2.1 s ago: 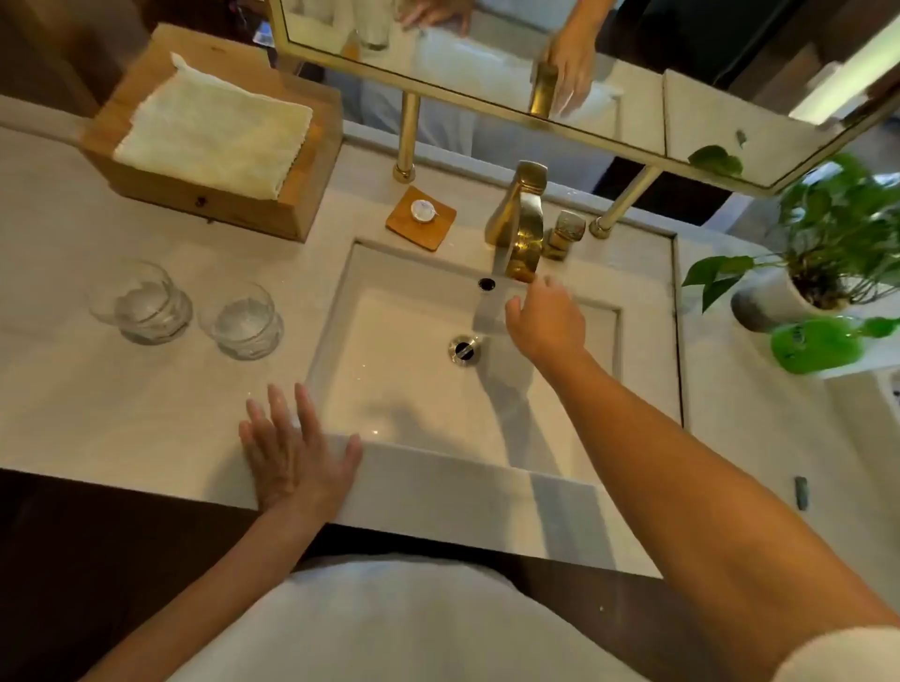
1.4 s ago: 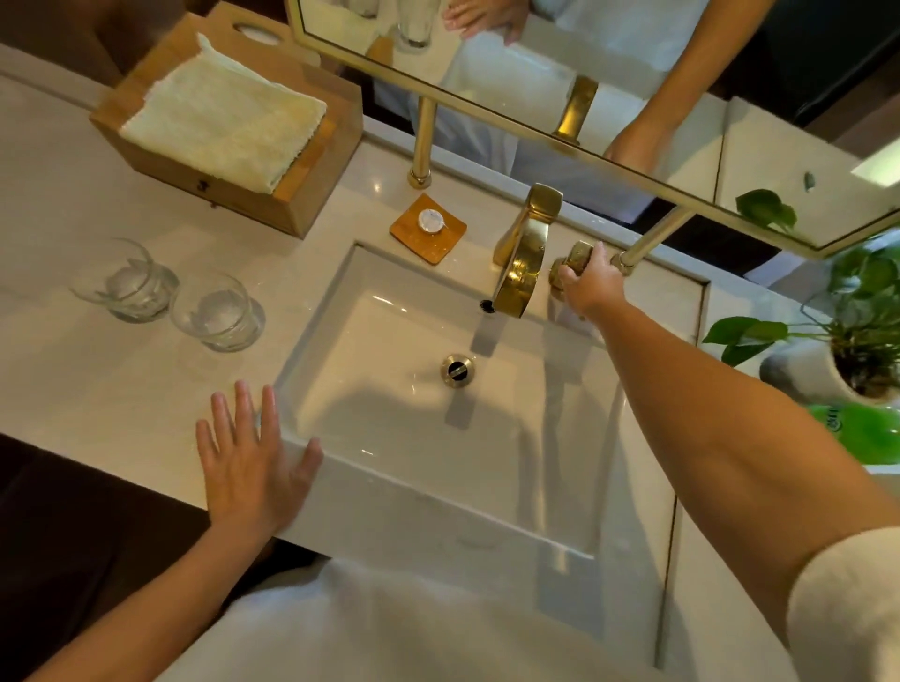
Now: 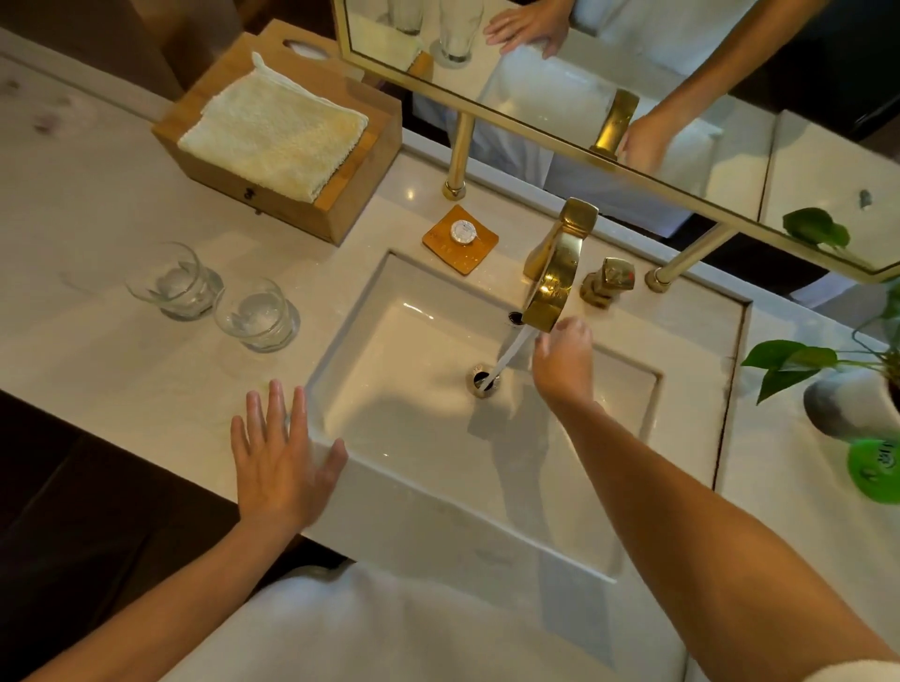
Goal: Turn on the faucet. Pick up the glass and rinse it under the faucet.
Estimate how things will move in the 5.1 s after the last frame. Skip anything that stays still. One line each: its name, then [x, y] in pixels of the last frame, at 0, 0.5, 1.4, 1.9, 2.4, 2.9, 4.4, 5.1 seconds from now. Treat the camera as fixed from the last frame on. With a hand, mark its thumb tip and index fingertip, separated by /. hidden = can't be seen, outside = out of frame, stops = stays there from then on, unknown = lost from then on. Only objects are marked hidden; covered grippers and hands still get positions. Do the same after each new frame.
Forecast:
clear drinking glass: [257, 315] [257, 315] [429, 351] [497, 359] [504, 362] [509, 373] [511, 347] [505, 371]
left hand: [340, 438]/[293, 390] [272, 396]/[261, 376] [422, 377]/[411, 323] [507, 384]/[487, 340] [500, 384]/[513, 364] [506, 340]/[532, 366] [517, 374]/[512, 357] [503, 404]/[508, 382]
right hand: [546, 330]/[555, 322] [327, 330]/[337, 299] [398, 362]/[448, 319] [471, 369]/[505, 344] [484, 358]/[489, 341] [517, 345]/[523, 360] [536, 321]/[500, 330] [523, 338]/[485, 351]

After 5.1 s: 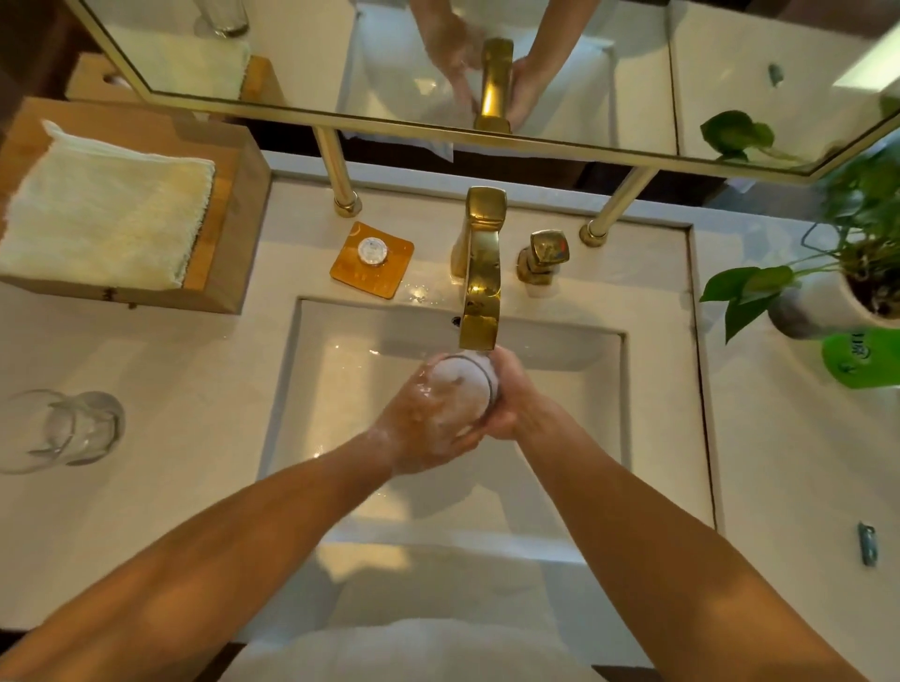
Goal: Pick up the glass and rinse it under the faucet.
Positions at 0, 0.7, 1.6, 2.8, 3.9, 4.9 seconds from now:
clear drinking glass: [465, 385] [478, 378] [467, 373] [478, 351] [459, 364] [472, 357]
left hand: [472, 429]/[471, 399] [464, 403]/[453, 394] [417, 404]/[444, 381] [458, 368]/[456, 357] [485, 371]/[483, 363] [468, 374]/[489, 357]
right hand: [472, 347]/[438, 370] [495, 342]/[464, 360] [478, 330]/[442, 348] [499, 317]/[489, 322] [467, 334]/[458, 340] [472, 323]/[453, 338]

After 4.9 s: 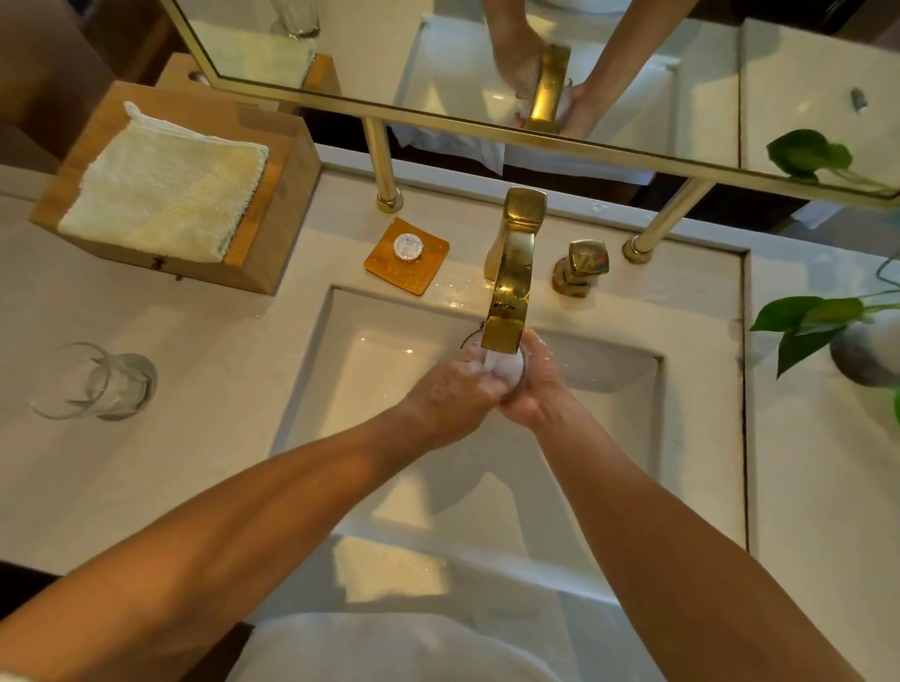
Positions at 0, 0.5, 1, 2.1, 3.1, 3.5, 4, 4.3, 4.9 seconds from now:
left hand: [489, 379]/[513, 364] [513, 375]/[503, 380] [533, 374]/[530, 366] [480, 408]/[494, 398] [486, 396]/[494, 384] [493, 397]/[497, 398] [464, 400]/[492, 395] [494, 404]/[461, 341] [518, 403]/[485, 336]
right hand: [499, 327]/[477, 341] [502, 335]/[485, 346] [513, 340]/[504, 352] [493, 344]/[466, 366] [505, 335]/[479, 348] [503, 334]/[483, 344] [492, 340]/[466, 359] [498, 341]/[462, 356] [483, 345]/[464, 367]

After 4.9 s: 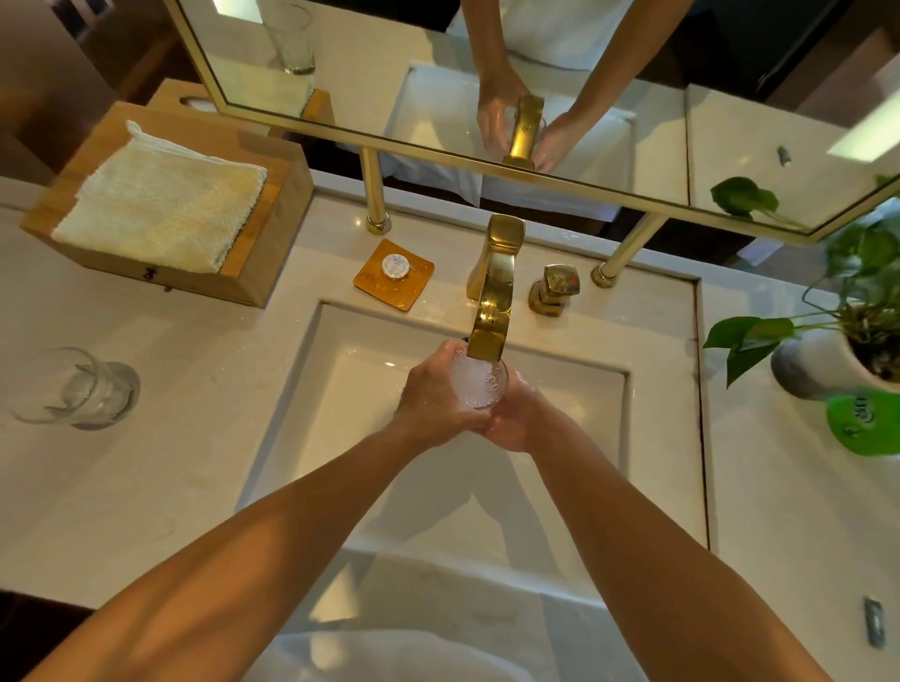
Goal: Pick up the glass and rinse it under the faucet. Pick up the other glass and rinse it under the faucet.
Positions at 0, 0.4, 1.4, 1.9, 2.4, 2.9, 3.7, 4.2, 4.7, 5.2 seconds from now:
clear drinking glass: [478, 381] [473, 376] [474, 370] [477, 373] [475, 397] [463, 417] [397, 407] [384, 441] [327, 451] [199, 363]
left hand: [499, 411]/[469, 348] [496, 407]/[466, 344] [498, 401]/[469, 342] [496, 407]/[468, 345] [500, 439]/[476, 368] [253, 500]/[183, 460] [250, 499]/[185, 457] [258, 484]/[193, 446] [338, 499]/[327, 408] [215, 392]/[173, 340]
right hand: [467, 357]/[450, 377] [468, 352]/[443, 377] [543, 295]/[556, 253] [543, 289]/[547, 267] [482, 380]/[442, 386] [462, 395]/[442, 394] [362, 432]/[370, 401] [366, 430]/[346, 444] [359, 432]/[319, 464] [303, 578]/[305, 520]

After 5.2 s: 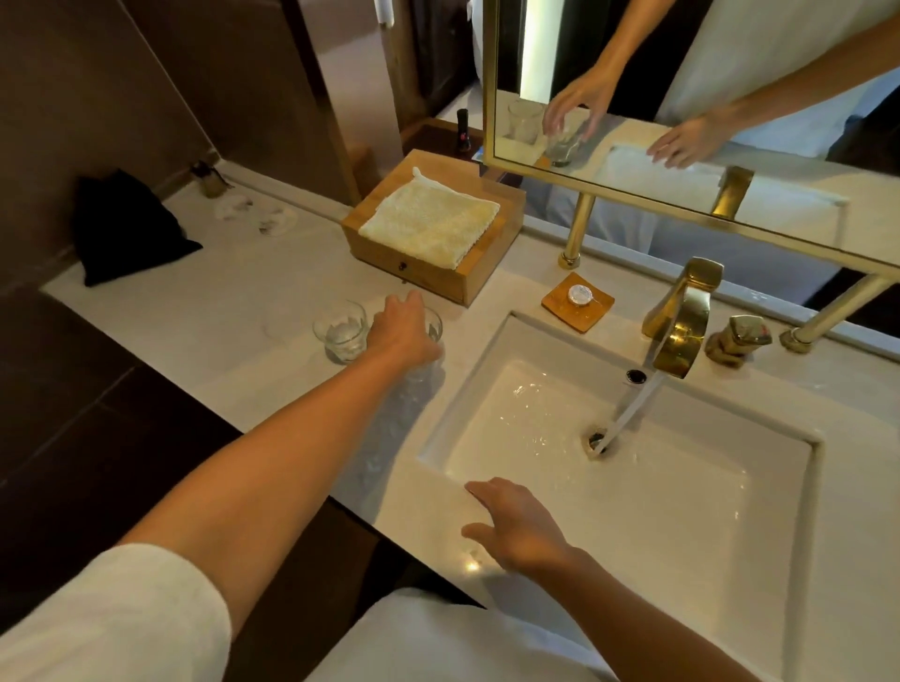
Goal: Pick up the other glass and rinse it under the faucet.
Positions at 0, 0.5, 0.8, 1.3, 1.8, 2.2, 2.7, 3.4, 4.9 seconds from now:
clear drinking glass: [342, 330] [342, 330] [347, 334] [407, 410] [631, 407] [635, 407] [620, 403] [624, 413] [638, 403]
left hand: [436, 351]/[416, 309] [416, 298]/[377, 260] [365, 355]/[352, 302] [407, 435]/[423, 387] [649, 443]/[657, 371] [653, 429]/[648, 372] [646, 429]/[626, 367] [631, 439]/[646, 424] [627, 374]/[631, 387]
right hand: [462, 522]/[467, 479] [464, 519]/[467, 475] [464, 521]/[468, 477] [476, 515]/[476, 490] [635, 393]/[597, 388] [646, 386]/[612, 388] [655, 368]/[641, 375] [628, 387]/[604, 401] [636, 376]/[631, 381]

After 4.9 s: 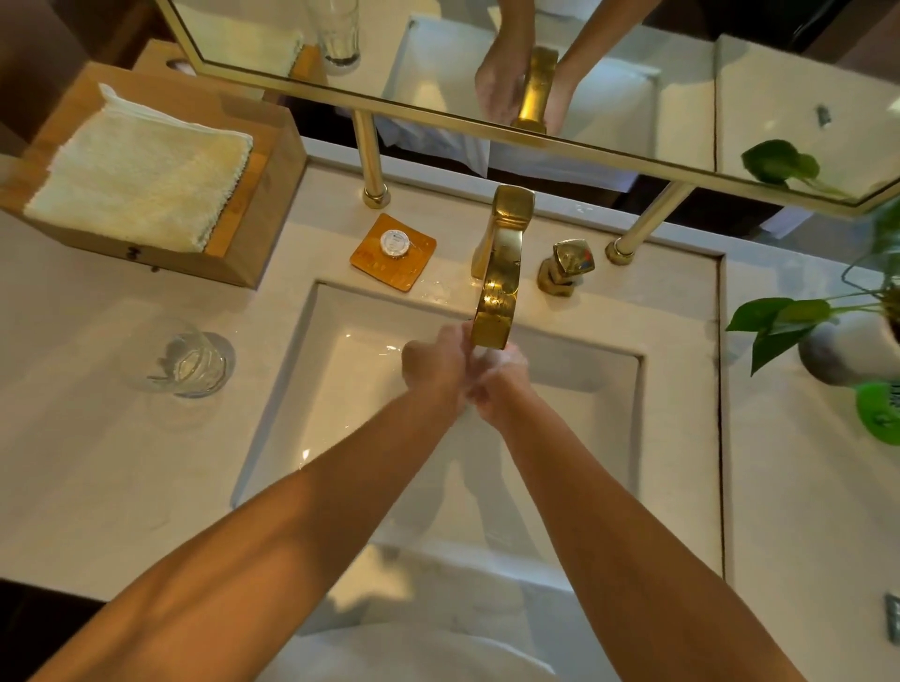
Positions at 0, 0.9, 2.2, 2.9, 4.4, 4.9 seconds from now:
left hand: [459, 338]/[466, 351] [465, 390]/[484, 373] [466, 404]/[482, 391] [476, 387]/[463, 381] [473, 353]/[486, 351] [497, 395]/[474, 391]
right hand: [471, 334]/[469, 338] [485, 323]/[452, 351] [486, 330]/[456, 349] [487, 334]/[463, 348] [476, 349]/[483, 335] [489, 346]/[455, 373]

